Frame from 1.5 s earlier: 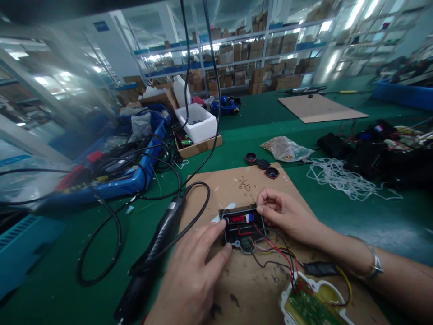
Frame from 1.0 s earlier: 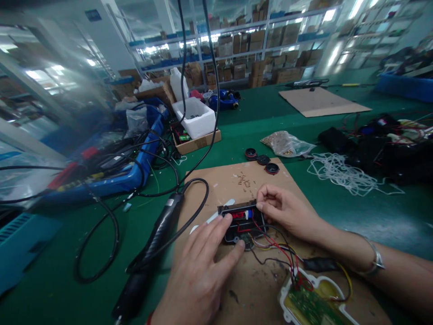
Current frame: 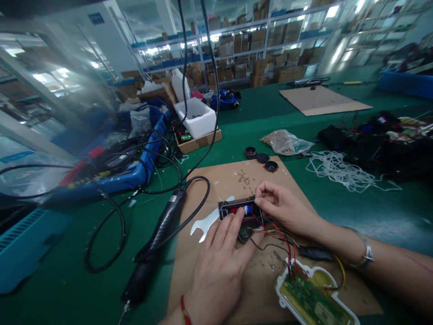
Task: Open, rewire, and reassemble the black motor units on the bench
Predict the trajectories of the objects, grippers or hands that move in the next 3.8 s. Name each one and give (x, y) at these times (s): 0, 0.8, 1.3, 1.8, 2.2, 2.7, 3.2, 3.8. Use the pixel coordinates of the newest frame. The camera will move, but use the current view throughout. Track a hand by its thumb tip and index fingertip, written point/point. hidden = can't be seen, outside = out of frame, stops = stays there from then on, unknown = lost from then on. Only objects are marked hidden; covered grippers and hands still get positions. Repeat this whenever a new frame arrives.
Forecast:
black plastic housing: (240, 217) (241, 218) (243, 219) (269, 219) (253, 216) (259, 211) (255, 206) (257, 211)
small black rectangular wired module: (315, 254) (315, 254) (321, 247) (344, 236) hidden hidden hidden hidden
left hand: (233, 249)/(262, 231) (240, 244)/(266, 229) (229, 237)/(231, 210) (254, 231)/(271, 202) (259, 215)/(270, 208) (247, 214)/(250, 202) (250, 213)/(258, 211) (247, 207)/(255, 206)
right hand: (253, 201)/(259, 202) (257, 208)/(259, 201) (308, 256)/(299, 245) (311, 244)/(306, 245) (267, 223)/(270, 217) (268, 217)/(250, 200) (256, 210)/(250, 207) (258, 203)/(255, 203)

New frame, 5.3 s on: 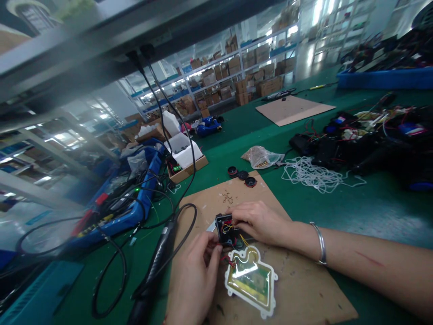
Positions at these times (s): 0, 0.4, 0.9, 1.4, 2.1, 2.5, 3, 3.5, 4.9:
white cover with green circuit board: (251, 281) (230, 281) (224, 273) (217, 273) (218, 275) (220, 272) (220, 272) (220, 272) (220, 266)
left hand: (221, 245)/(222, 245) (218, 235)/(223, 229) (220, 233)/(232, 232) (218, 233)/(223, 227) (221, 240)/(226, 239) (226, 251)/(234, 241) (227, 237)/(226, 231) (225, 228)/(233, 223) (218, 278)/(219, 245)
right hand: (237, 224)/(236, 229) (236, 225)/(235, 228) (238, 224)/(229, 220) (231, 220)/(233, 228) (234, 229)/(238, 233) (236, 227)/(236, 232) (236, 224)/(233, 226) (240, 222)/(234, 224) (242, 228)/(233, 221)

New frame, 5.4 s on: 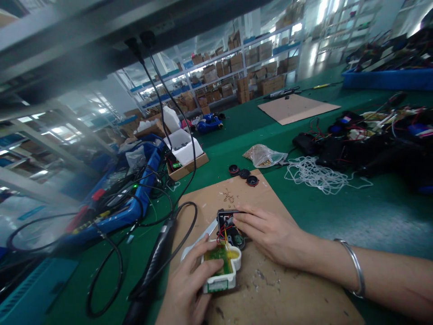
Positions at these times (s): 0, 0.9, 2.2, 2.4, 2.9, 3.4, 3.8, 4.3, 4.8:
black plastic housing: (230, 226) (239, 231) (230, 222) (228, 222) (229, 220) (229, 219) (230, 221) (228, 219) (238, 224)
white cover with green circuit board: (221, 267) (223, 217) (225, 218) (220, 225) (236, 239) (211, 221) (217, 219) (223, 218) (228, 210)
left hand: (209, 275)/(222, 266) (227, 223)/(215, 210) (234, 231)/(203, 199) (229, 240)/(197, 204) (244, 241)/(212, 217) (223, 231)/(188, 207) (231, 228)/(197, 206) (234, 231)/(203, 205) (229, 226)/(208, 201)
right hand: (249, 233)/(234, 223) (245, 236)/(237, 230) (234, 233)/(238, 226) (234, 226)/(236, 225) (234, 224)/(236, 225) (238, 232)/(232, 215) (232, 226)/(224, 214) (231, 222)/(232, 222) (235, 217)/(233, 214)

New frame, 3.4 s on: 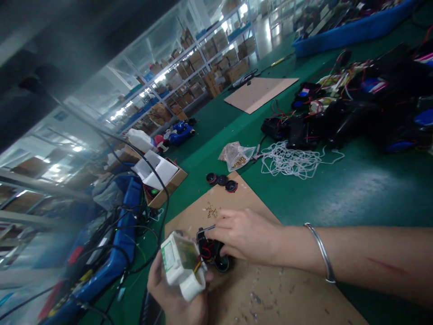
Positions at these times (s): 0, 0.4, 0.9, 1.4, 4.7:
black plastic housing: (210, 246) (211, 248) (209, 246) (221, 247) (216, 233)
white cover with green circuit board: (183, 264) (186, 263) (192, 259) (203, 239) (226, 259)
left hand: (205, 263)/(157, 253) (211, 259)/(165, 250) (216, 260)/(168, 249) (212, 253)/(182, 234) (204, 269)/(216, 246)
right hand: (222, 258)/(211, 240) (216, 252)/(202, 242) (213, 248)/(214, 247) (216, 239)/(214, 237) (221, 235)/(217, 225)

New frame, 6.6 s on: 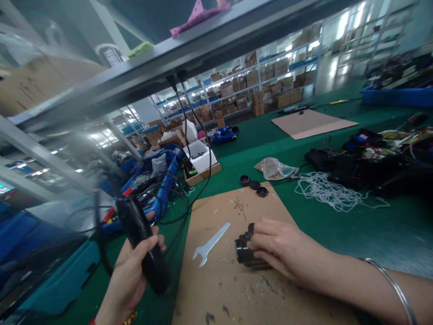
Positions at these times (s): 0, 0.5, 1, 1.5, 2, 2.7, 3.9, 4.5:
black plastic housing: (249, 249) (248, 250) (248, 249) (250, 248) (251, 247) (248, 248) (249, 246) (259, 249)
black electric screwdriver: (143, 244) (203, 187) (147, 192) (129, 214) (133, 217) (135, 216) (129, 212) (205, 182)
left hand: (159, 230)/(154, 218) (225, 177)/(215, 172) (193, 178)/(177, 168) (184, 193)/(168, 178) (200, 195)/(180, 177) (232, 218)/(211, 194) (222, 204)/(205, 184) (230, 173)/(218, 171)
right hand: (257, 249)/(257, 257) (256, 251)/(254, 258) (263, 248)/(259, 249) (255, 248)/(260, 251) (256, 247)/(258, 249) (256, 248)/(258, 254) (259, 255)/(258, 254) (263, 207)/(261, 209)

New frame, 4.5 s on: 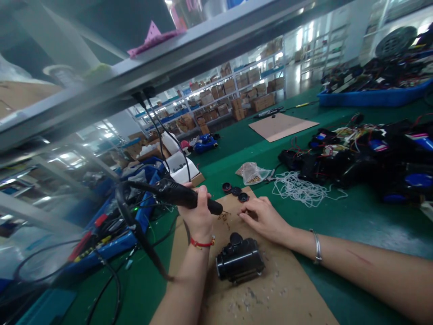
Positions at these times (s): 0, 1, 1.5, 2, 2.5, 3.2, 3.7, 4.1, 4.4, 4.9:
black plastic housing: (239, 259) (239, 259) (239, 259) (239, 259) (245, 259) (252, 266) (240, 268) stops
black electric screwdriver: (186, 196) (108, 239) (106, 237) (110, 234) (145, 259) (194, 222) (139, 225) (180, 200) (167, 202) (129, 218)
left hand: (203, 187)/(192, 186) (170, 208)/(151, 201) (170, 208)/(150, 198) (172, 210)/(154, 198) (208, 235)/(181, 210) (253, 231)/(237, 215) (167, 198)/(150, 188) (198, 191)/(186, 189) (190, 191)/(176, 188) (175, 200)/(160, 192)
right hand: (242, 215)/(240, 217) (236, 227)/(239, 227) (237, 227)/(239, 228) (237, 233)/(240, 233) (236, 238)/(227, 236) (239, 235)/(239, 251) (237, 237)/(228, 243) (243, 216)/(235, 218) (240, 219)/(235, 217) (236, 225)/(238, 229)

